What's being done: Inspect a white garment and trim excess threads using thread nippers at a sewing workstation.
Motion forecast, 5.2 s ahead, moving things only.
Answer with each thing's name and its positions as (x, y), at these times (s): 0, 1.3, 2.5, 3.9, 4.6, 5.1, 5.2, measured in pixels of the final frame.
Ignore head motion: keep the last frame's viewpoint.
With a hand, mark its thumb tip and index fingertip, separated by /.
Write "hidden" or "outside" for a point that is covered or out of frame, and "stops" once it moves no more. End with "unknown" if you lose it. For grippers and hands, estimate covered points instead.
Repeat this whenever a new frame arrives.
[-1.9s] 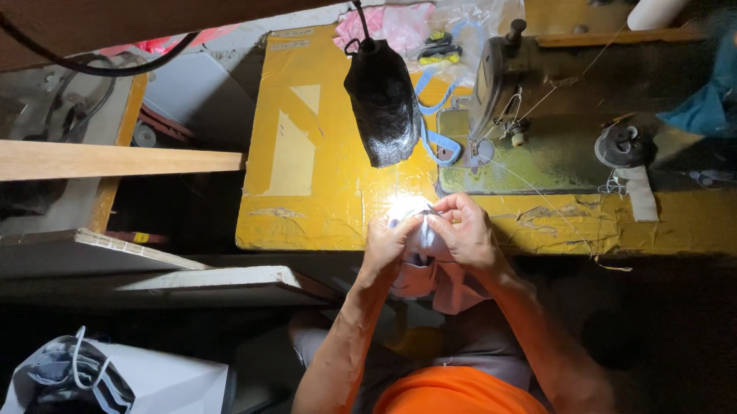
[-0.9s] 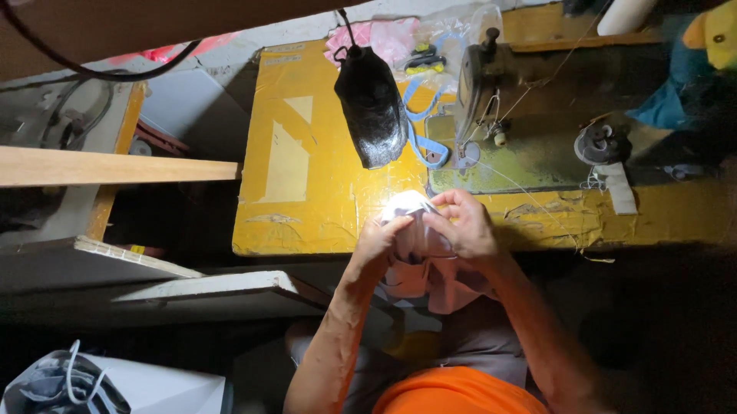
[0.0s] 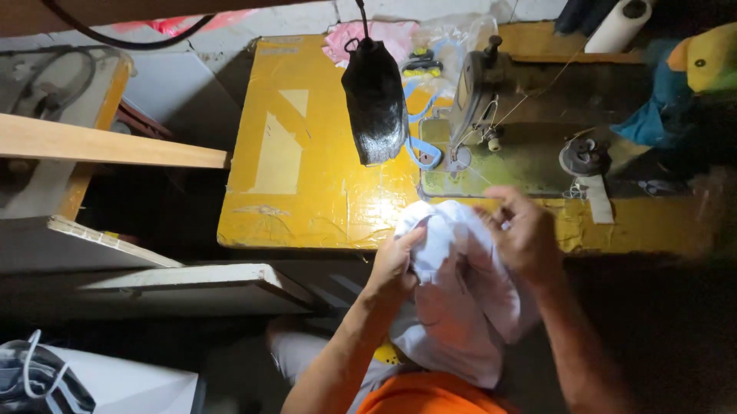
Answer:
blue and red thread nippers: hidden (449, 238) (449, 215) hidden hidden (450, 218) (449, 216)
left hand: (425, 231)/(428, 228) (424, 230)/(419, 236) (430, 228)/(427, 229) (408, 214)/(410, 227) (404, 213)/(407, 224) (425, 227)/(418, 225) (427, 232)/(419, 236)
right hand: (474, 208)/(489, 191) (433, 234)/(439, 224) (441, 221)/(448, 211) (419, 223)/(419, 220) (435, 223)/(434, 227) (432, 214)/(431, 210) (436, 206)/(433, 205)

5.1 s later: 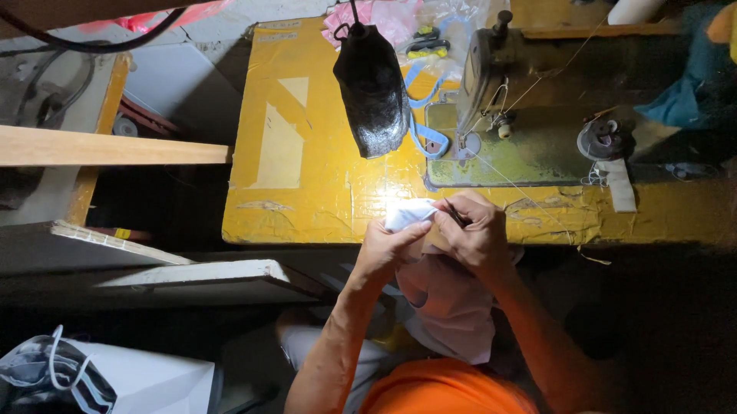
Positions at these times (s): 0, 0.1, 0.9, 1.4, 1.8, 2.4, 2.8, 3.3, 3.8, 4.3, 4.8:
blue and red thread nippers: (456, 215) (455, 212) (480, 205) hidden hidden hidden (446, 245) (444, 228) (442, 213) (444, 206) hidden
left hand: (431, 224)/(424, 221) (433, 229)/(425, 233) (389, 241)/(390, 220) (420, 242)/(420, 242) (418, 251)/(417, 246) (420, 258)/(420, 256) (389, 240)/(400, 250) (387, 225)/(381, 210) (390, 198)/(397, 191) (406, 209)/(407, 216) (409, 211)/(411, 217)
right hand: (437, 211)/(436, 207) (441, 202)/(438, 202) (458, 212)/(453, 205) (452, 269)/(443, 250) (424, 234)/(425, 238) (414, 241)/(420, 234) (412, 256)/(424, 222) (437, 222)/(432, 229) (422, 222)/(420, 208) (419, 202)/(419, 210) (410, 255)/(431, 250)

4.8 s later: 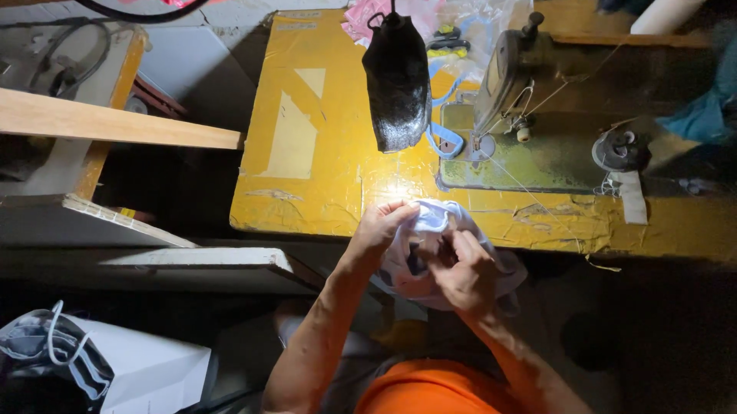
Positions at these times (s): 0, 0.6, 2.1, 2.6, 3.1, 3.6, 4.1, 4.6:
left hand: (423, 208)/(424, 215) (434, 245)/(424, 229) (412, 251)/(427, 276) (412, 269)/(420, 285) (443, 280)/(432, 302) (418, 131)/(412, 123) (468, 304)/(469, 304) (461, 290)/(466, 297)
right hand: (421, 252)/(441, 249) (459, 268)/(461, 267) (460, 298)/(461, 291) (544, 374)/(545, 365) (462, 296)/(456, 260) (487, 322)/(498, 311) (483, 315)/(497, 293) (484, 314)/(500, 299)

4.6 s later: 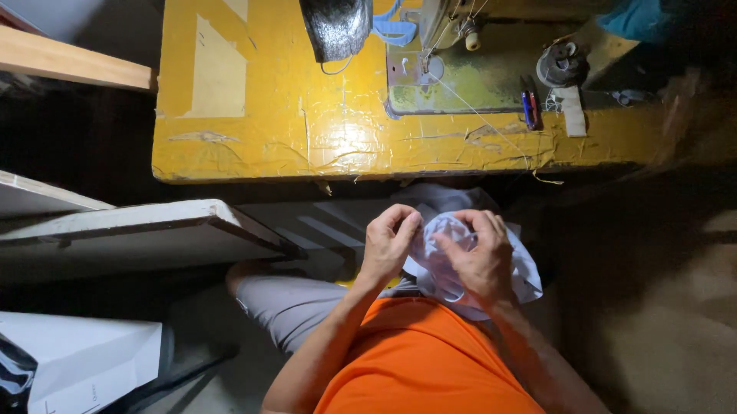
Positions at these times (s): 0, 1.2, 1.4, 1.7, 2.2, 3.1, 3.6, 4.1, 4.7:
left hand: (416, 215)/(421, 221) (439, 211)/(436, 210) (436, 217)/(433, 216) (414, 221)/(418, 222) (422, 220)/(424, 223) (444, 211)/(448, 207) (434, 208)/(437, 210) (446, 228)/(447, 218) (447, 219)/(446, 217)
right hand: (439, 235)/(454, 218) (451, 218)/(456, 212) (444, 225)/(446, 220) (456, 237)/(459, 237) (444, 225)/(446, 219) (448, 229)/(456, 212) (466, 243)/(471, 249) (455, 221)/(455, 220) (458, 214)/(458, 221)

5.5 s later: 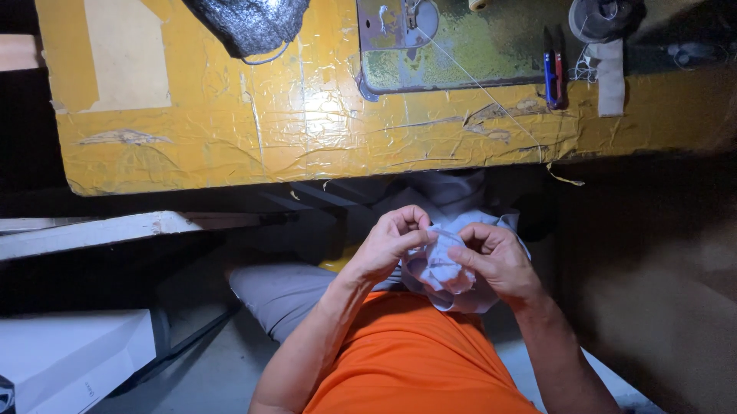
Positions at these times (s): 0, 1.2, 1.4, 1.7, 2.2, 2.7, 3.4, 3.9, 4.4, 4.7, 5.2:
left hand: (437, 238)/(431, 234) (427, 218)/(429, 219) (424, 217)/(427, 217) (382, 217)/(386, 215) (302, 105)/(302, 108) (398, 29)/(393, 34) (397, 17)/(394, 18) outside outside (411, 71)/(410, 57) (400, 64)/(408, 49)
right hand: (444, 250)/(449, 251) (459, 240)/(457, 241) (461, 240)/(458, 243) (421, 244)/(419, 251) (349, 140)/(354, 134) (416, 87)/(424, 84) (416, 71)/(409, 55) (415, 55)/(407, 41) (420, 56)/(412, 42) (418, 61)/(421, 57) (411, 19)/(433, 24)

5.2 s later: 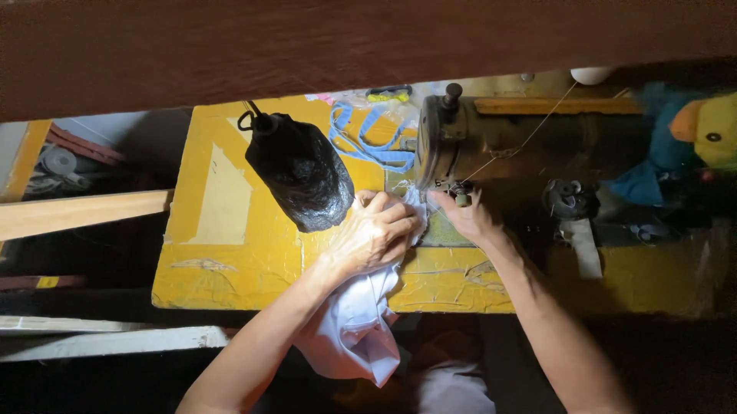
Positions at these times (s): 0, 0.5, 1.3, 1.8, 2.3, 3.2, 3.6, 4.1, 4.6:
left hand: (411, 235)/(418, 224) (412, 234)/(404, 230) (413, 244)/(413, 214) (398, 234)/(397, 221) (398, 265)/(395, 264) (402, 244)/(414, 234) (407, 246)/(411, 240) (416, 248)/(420, 236) (412, 254)/(421, 232)
right hand: (424, 194)/(442, 197) (632, 238)/(666, 212) (643, 240)/(668, 223) (431, 237)/(422, 226) (426, 227)/(421, 227) (447, 250)/(431, 246) stops

